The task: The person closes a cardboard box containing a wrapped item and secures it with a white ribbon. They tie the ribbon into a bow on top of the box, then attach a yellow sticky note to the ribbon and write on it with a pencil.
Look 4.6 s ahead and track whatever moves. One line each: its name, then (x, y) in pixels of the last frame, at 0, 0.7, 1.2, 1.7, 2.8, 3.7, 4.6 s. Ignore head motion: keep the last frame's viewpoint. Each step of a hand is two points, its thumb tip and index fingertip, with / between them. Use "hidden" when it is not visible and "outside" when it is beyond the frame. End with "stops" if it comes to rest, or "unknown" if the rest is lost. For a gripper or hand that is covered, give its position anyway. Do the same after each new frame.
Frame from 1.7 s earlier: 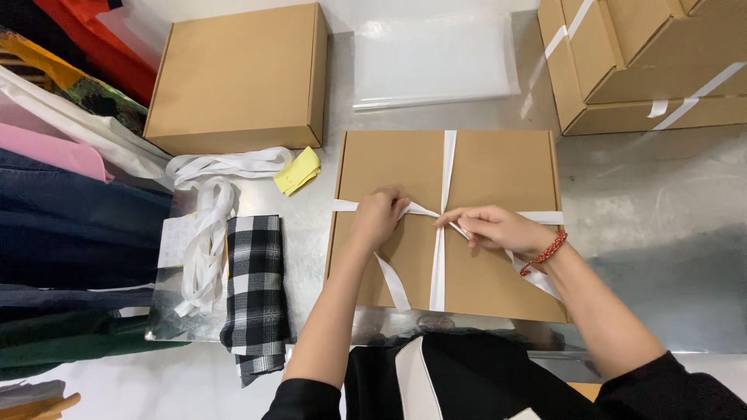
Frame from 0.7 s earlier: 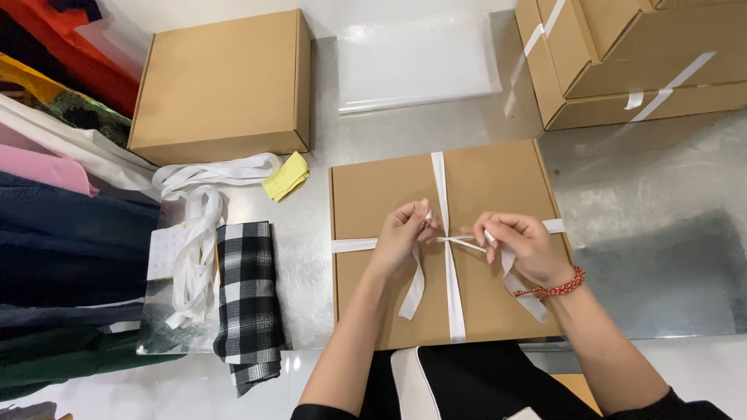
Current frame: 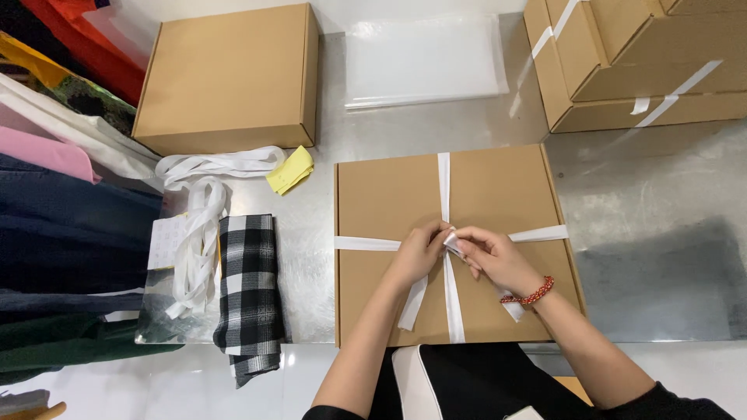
left hand: (448, 233)/(455, 236) (455, 251)/(459, 230) (456, 236)/(460, 228) (452, 250)/(463, 247) (387, 227)/(396, 221) (452, 232)/(448, 230) (448, 230)/(441, 227)
right hand: (461, 244)/(448, 235) (456, 246)/(441, 227) (461, 241)/(459, 221) (475, 231)/(471, 219) (511, 236)/(509, 234) (469, 224)/(466, 206) (479, 276)/(480, 280)

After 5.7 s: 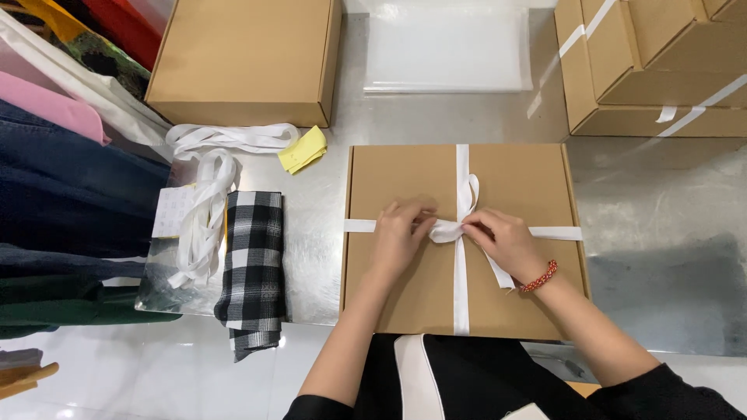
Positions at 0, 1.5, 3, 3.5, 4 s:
left hand: (435, 221)/(434, 210) (432, 245)/(440, 236) (441, 238)/(434, 232) (451, 252)/(440, 249) (425, 265)/(417, 263)
right hand: (464, 228)/(462, 226) (467, 224)/(465, 220) (471, 214)/(473, 201) (460, 231)/(460, 219) (456, 227)/(457, 223)

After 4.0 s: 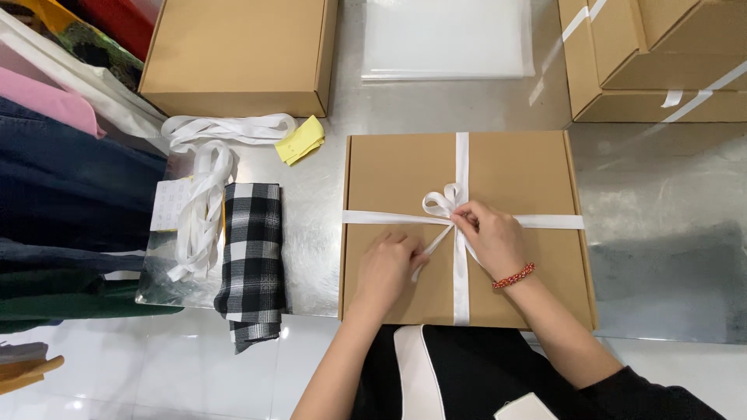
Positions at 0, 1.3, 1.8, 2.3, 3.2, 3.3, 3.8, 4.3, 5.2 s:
yellow pencil: hidden hidden hidden hidden hidden (218, 201) (223, 221) (372, 167) (404, 158)
left hand: (424, 259)/(416, 257) (411, 217)/(411, 180) (409, 212)/(408, 181) (331, 193)/(328, 183) (214, 199)/(218, 196) (216, 221)/(216, 221) (217, 247)/(213, 244) (357, 174)/(352, 174) (320, 143)/(309, 127)
right hand: (456, 220)/(457, 217) (515, 221)/(512, 217) (511, 221)/(527, 199) (464, 170)/(454, 152) (370, 177)/(362, 170) (369, 177)/(363, 170) (369, 179)/(362, 175) (366, 147)/(364, 161) (401, 132)/(395, 149)

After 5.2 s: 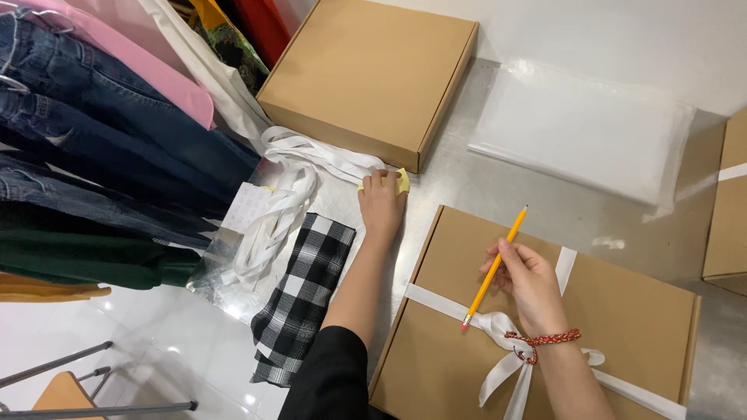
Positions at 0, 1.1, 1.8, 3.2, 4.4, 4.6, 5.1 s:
yellow pencil: (495, 267) (549, 283) (674, 328) outside (699, 306) (700, 308) (672, 305)
yellow sticky note: (394, 181) (493, 257) (649, 335) (610, 312) (595, 304) (592, 304) (583, 305)
left hand: (403, 196)/(398, 178) (470, 265)/(487, 267) (629, 370)/(638, 334) (586, 296)/(577, 291) (570, 305)/(576, 285) stops
right hand: (502, 240)/(488, 253) (533, 245)/(508, 249) (655, 326)/(663, 332) outside (630, 286)/(633, 282) (618, 286)/(626, 282) (589, 292)/(591, 285)

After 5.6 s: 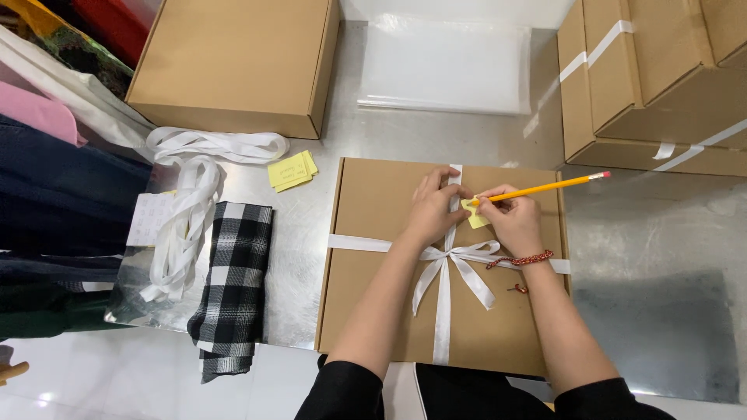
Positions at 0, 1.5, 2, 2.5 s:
yellow pencil: (539, 189) (554, 185) (559, 189) (556, 191)

